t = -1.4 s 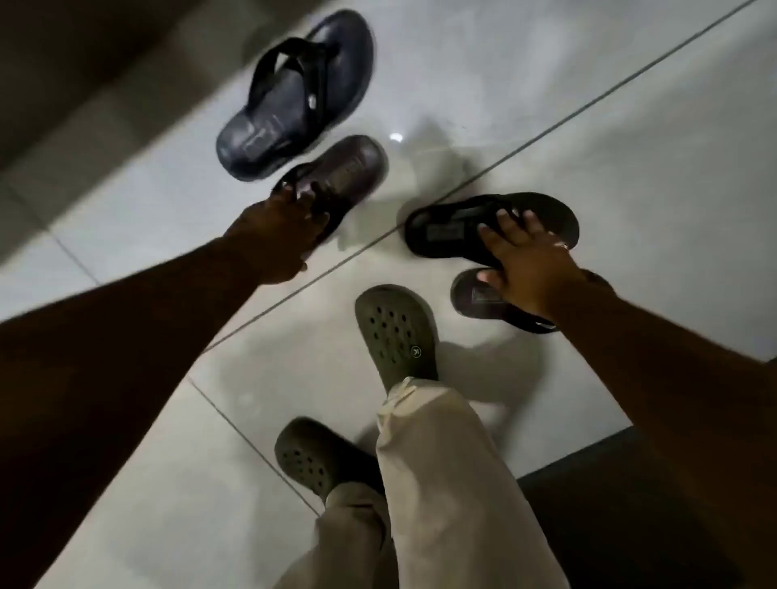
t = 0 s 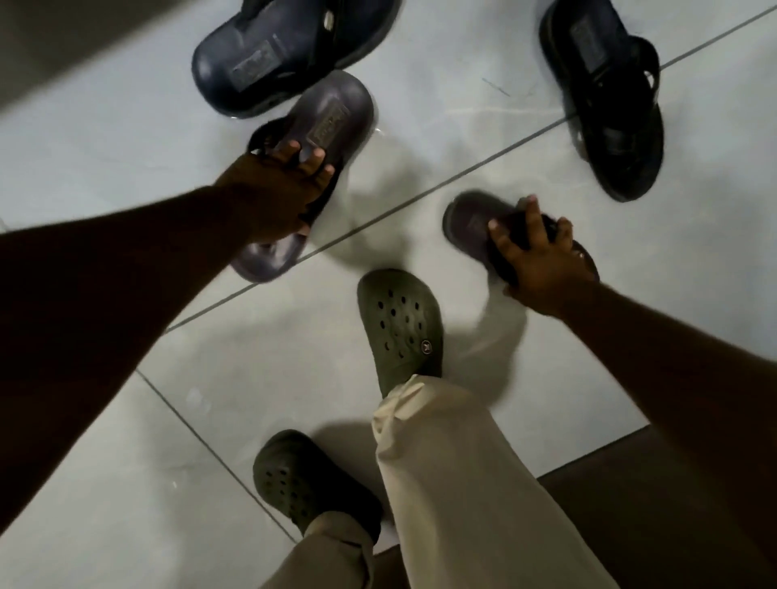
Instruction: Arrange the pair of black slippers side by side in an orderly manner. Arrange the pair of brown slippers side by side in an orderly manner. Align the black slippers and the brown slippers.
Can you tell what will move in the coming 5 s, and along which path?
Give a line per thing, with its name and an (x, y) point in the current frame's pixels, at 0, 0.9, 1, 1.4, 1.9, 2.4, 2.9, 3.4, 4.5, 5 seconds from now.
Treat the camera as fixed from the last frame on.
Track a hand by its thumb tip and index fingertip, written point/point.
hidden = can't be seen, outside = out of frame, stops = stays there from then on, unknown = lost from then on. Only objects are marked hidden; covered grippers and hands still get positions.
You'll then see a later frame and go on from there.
black flip-flop slipper: (297, 43) (297, 43) (297, 43) (297, 43) (297, 43) (370, 21) (426, 53) (439, 54) stops
black flip-flop slipper: (603, 95) (603, 95) (603, 95) (603, 95) (603, 95) (597, 69) (512, 25) (525, 8) hidden (402, 168)
brown flip-flop slipper: (303, 176) (13, 255) (2, 267) (8, 271) (176, 41) (176, 41) (176, 41) (176, 41) (22, 279) (23, 275)
brown flip-flop slipper: (522, 247) (153, 198) (140, 199) (125, 209) (217, 61) (217, 61) (217, 61) (217, 61) (76, 237) (82, 228)
left hand: (308, 227)/(330, 162) (164, 288)/(130, 198) (158, 294)/(126, 206) (160, 288)/(133, 206) (306, 106)/(249, 2) (432, 74)/(386, 4) (455, 109)/(451, 50) (471, 104)/(465, 71) (91, 337)/(47, 279) (109, 307)/outside
right hand: (507, 286)/(494, 221) (184, 208)/(169, 128) (184, 207)/(158, 126) (139, 196)/(139, 127) (488, 82)/(511, 17) (555, 76)/(595, 38) (522, 29)/outside (526, 12)/outside (132, 289)/(108, 240) (160, 269)/(118, 184)

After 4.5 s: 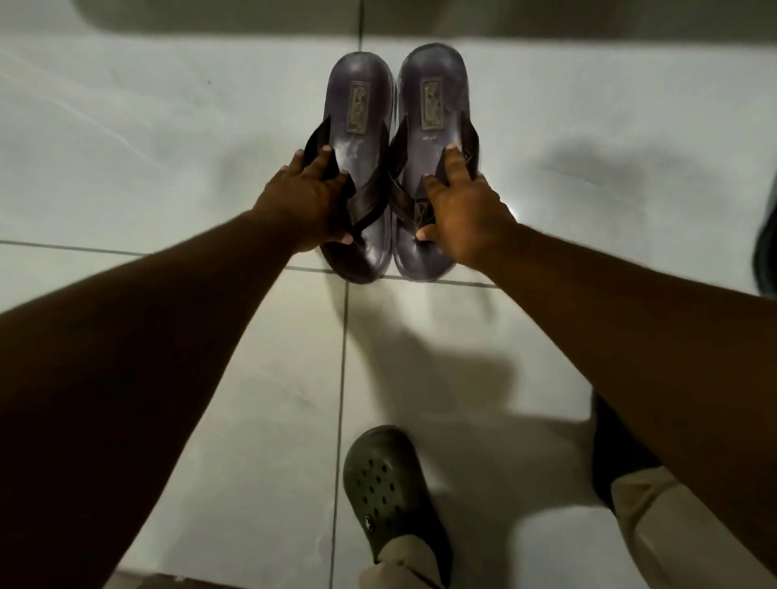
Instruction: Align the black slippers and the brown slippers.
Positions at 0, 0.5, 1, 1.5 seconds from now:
black flip-flop slipper: (769, 249) (769, 249) (769, 249) outside
left hand: (348, 244)/(347, 176) (425, 234)/(394, 121) outside outside
right hand: (419, 228)/(426, 177) (493, 229)/(525, 142) outside outside

